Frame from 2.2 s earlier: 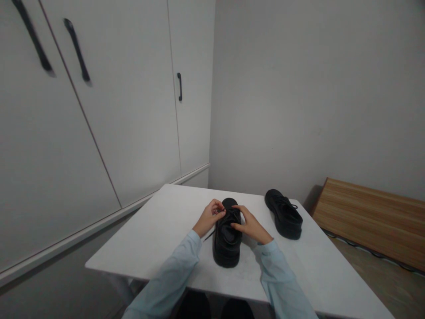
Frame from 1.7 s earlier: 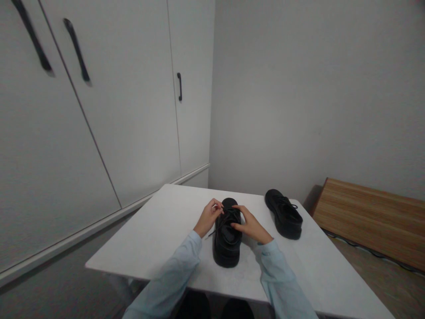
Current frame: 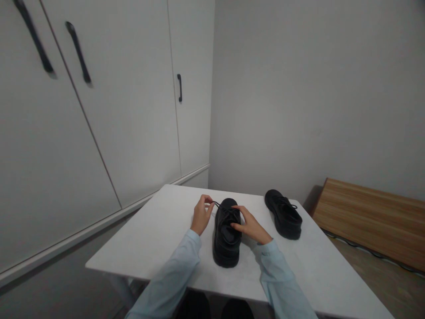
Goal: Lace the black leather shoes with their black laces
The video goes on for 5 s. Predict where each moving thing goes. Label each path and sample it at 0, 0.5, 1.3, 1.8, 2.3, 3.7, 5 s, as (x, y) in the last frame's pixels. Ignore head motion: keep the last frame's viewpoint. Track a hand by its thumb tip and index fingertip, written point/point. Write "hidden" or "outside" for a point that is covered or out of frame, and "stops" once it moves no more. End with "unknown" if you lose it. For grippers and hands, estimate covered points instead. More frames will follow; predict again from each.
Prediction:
black shoelace: (219, 206) (219, 206) (232, 213) (236, 213) (239, 216) (240, 214) (242, 214)
left hand: (214, 203)/(212, 201) (211, 203)/(208, 201) (218, 204)/(223, 215) (220, 205)/(229, 208) (220, 205)/(229, 209) (220, 205)/(229, 209) (219, 213)/(229, 210)
right hand: (233, 225)/(231, 208) (233, 225)/(231, 207) (238, 212)/(239, 210) (239, 209)/(238, 213) (239, 210)/(240, 212) (239, 210)/(241, 207) (248, 213)/(244, 210)

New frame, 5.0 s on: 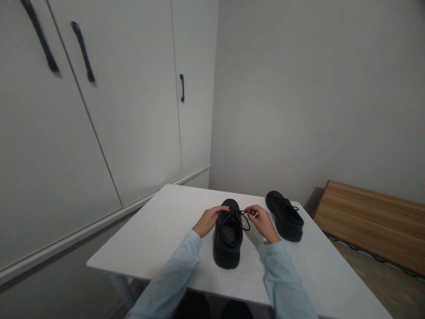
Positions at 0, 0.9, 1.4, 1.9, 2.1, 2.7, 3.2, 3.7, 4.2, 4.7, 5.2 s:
black shoelace: (243, 215) (244, 213) (245, 213) (244, 217) (244, 217) (235, 214) (233, 215) (232, 215) stops
left hand: (220, 213)/(230, 211) (223, 213)/(230, 211) (224, 213)/(230, 211) (225, 213)/(230, 211) (226, 213)/(228, 211) (225, 212)/(224, 213) (223, 210)/(223, 211) (224, 208)/(223, 209) (225, 213)/(224, 213) (224, 208)/(224, 210) (225, 213)/(220, 207)
right hand: (249, 214)/(245, 211) (253, 203)/(252, 207) (253, 203)/(252, 207) (247, 209)/(248, 200) (240, 215)/(240, 202) (234, 223)/(235, 210) (234, 223)/(237, 215) stops

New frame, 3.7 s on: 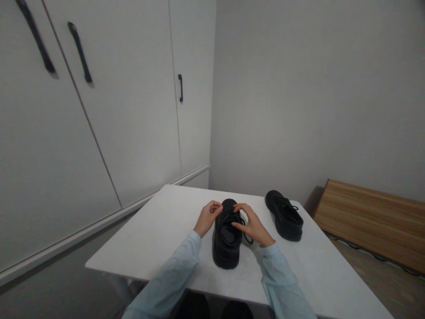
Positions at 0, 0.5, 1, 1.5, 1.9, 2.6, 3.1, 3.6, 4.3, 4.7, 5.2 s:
left hand: (223, 208)/(222, 208) (224, 213)/(224, 213) (223, 208)/(223, 210) (224, 213)/(219, 207) (225, 213)/(220, 205) (223, 213)/(223, 209) (220, 212)/(223, 210) (222, 212)/(224, 209) (222, 213)/(222, 210) (221, 210)/(217, 207) (218, 206)/(215, 203)
right hand: (233, 223)/(235, 214) (234, 222)/(235, 213) (234, 223)/(235, 213) (235, 223)/(235, 213) (235, 225)/(234, 212) (235, 225)/(236, 212) (235, 225)/(240, 216) (239, 213)/(241, 216) (243, 222)/(243, 222) (245, 212)/(245, 212) (239, 216)/(239, 211)

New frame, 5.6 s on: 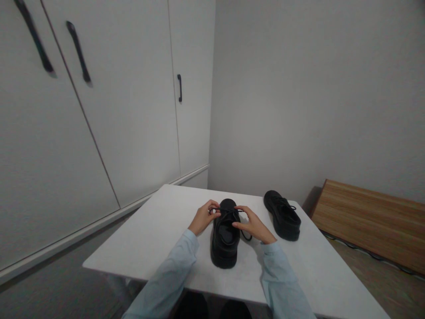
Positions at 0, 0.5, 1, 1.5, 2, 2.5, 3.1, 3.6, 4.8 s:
black shoelace: (226, 212) (218, 207) (215, 204) (215, 204) (218, 208) (232, 213) (237, 217) stops
left hand: (221, 214)/(219, 208) (214, 204)/(211, 199) (208, 200)/(205, 196) (207, 199)/(204, 196) (217, 207)/(217, 199) (220, 209)/(223, 209) (225, 213)/(228, 218) (224, 213)/(228, 208) (221, 208)/(227, 207)
right hand: (234, 223)/(234, 208) (233, 224)/(235, 206) (234, 224)/(235, 205) (233, 224)/(234, 206) (233, 224)/(234, 207) (240, 211)/(238, 212) (239, 213)/(238, 214) (239, 210)/(239, 212) (240, 209)/(238, 208)

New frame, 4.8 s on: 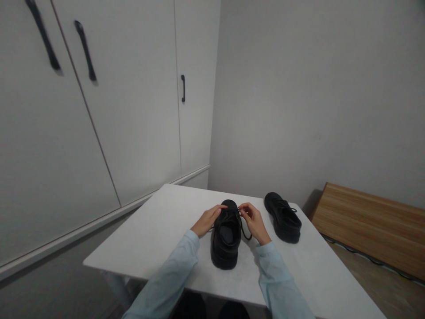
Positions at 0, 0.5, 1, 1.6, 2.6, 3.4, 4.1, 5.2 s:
black shoelace: (239, 216) (240, 217) (240, 217) (242, 214) (243, 215) (242, 216) (244, 212) (246, 211)
right hand: (240, 210)/(239, 209) (241, 214)/(238, 211) (241, 214)/(240, 214) (248, 208)/(248, 209) (244, 211)/(245, 211) (242, 215)/(242, 217) (248, 207)/(249, 211) (259, 204)/(260, 207)

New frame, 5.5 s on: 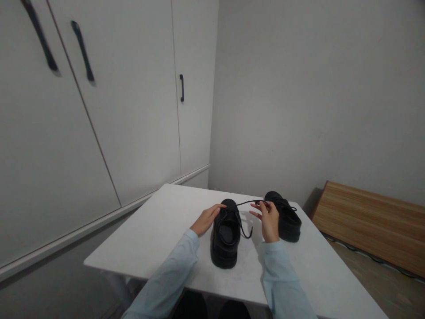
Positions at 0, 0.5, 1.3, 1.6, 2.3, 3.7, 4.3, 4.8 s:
black shoelace: (247, 206) (241, 210) (241, 216) (239, 215) stops
left hand: (220, 208)/(227, 208) (221, 209)/(227, 207) (221, 208)/(224, 206) (221, 211)/(221, 211) (222, 210)/(222, 211) (222, 212)/(220, 208) (219, 209)/(215, 206) (219, 208)/(216, 206)
right hand: (260, 201)/(262, 203) (238, 211)/(239, 208) (235, 217)/(235, 206) (234, 222)/(234, 207) stops

